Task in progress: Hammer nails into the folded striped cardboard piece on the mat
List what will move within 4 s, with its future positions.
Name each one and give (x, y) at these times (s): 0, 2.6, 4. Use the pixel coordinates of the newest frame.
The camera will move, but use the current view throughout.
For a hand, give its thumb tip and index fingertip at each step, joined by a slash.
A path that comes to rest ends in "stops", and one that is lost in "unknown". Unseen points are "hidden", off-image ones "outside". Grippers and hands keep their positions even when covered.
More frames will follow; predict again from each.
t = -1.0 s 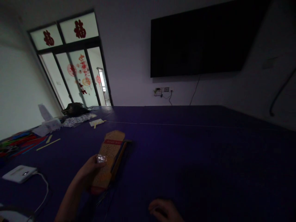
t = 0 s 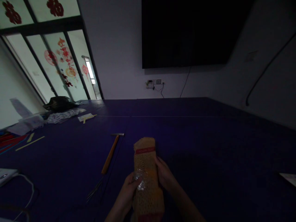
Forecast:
folded cardboard piece with red stripes: (147, 180) (162, 167) (153, 172)
left hand: (142, 177)/(143, 172) (151, 186)/(149, 177) (152, 184)/(154, 173)
right hand: (156, 158)/(151, 158) (170, 169)/(165, 166) (157, 161)/(156, 160)

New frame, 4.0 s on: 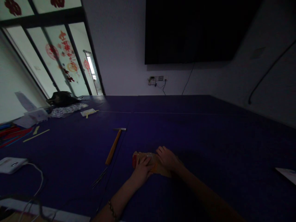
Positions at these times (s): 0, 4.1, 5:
wooden-handled hammer: (114, 144) (205, 169) (204, 170)
thin metal nail: hidden (105, 171) (115, 172)
left hand: (153, 175)/(155, 166) (105, 179)/(106, 182) (114, 171)/(113, 171)
right hand: (157, 155)/(156, 154) (205, 189)/(205, 187) (206, 190)/(207, 188)

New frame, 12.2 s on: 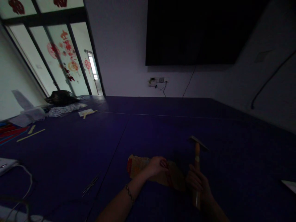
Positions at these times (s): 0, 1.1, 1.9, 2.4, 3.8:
wooden-handled hammer: (197, 165) (196, 166) (195, 166) (194, 166) (191, 167)
thin metal nail: hidden hidden hidden (139, 154) (166, 165)
left hand: (169, 172)/(169, 164) (99, 174)/(100, 176) (99, 164)/(99, 167) (138, 157)/(139, 154) (166, 166)/(167, 166)
right hand: (192, 169)/(196, 174) (190, 170)/(193, 173) (189, 169)/(192, 172) (189, 170)/(192, 172) (186, 171)/(189, 175)

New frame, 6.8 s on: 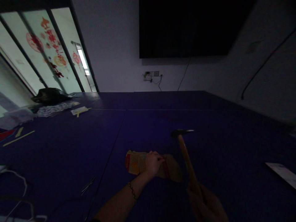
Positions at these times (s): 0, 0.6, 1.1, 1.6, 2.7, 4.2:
thin metal nail: hidden hidden hidden hidden (87, 178) (162, 158)
left hand: (164, 160)/(164, 160) (164, 163)/(161, 157) (93, 175)/(96, 175) (83, 184)/(87, 184) (85, 182)/(87, 187) (161, 159)/(161, 159)

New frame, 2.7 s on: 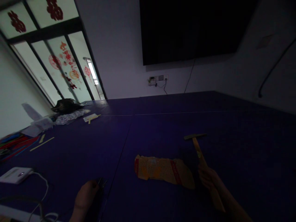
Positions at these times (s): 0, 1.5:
thin metal nail: (99, 183) (171, 163)
left hand: (97, 186)/(99, 191) (171, 165)/(171, 165)

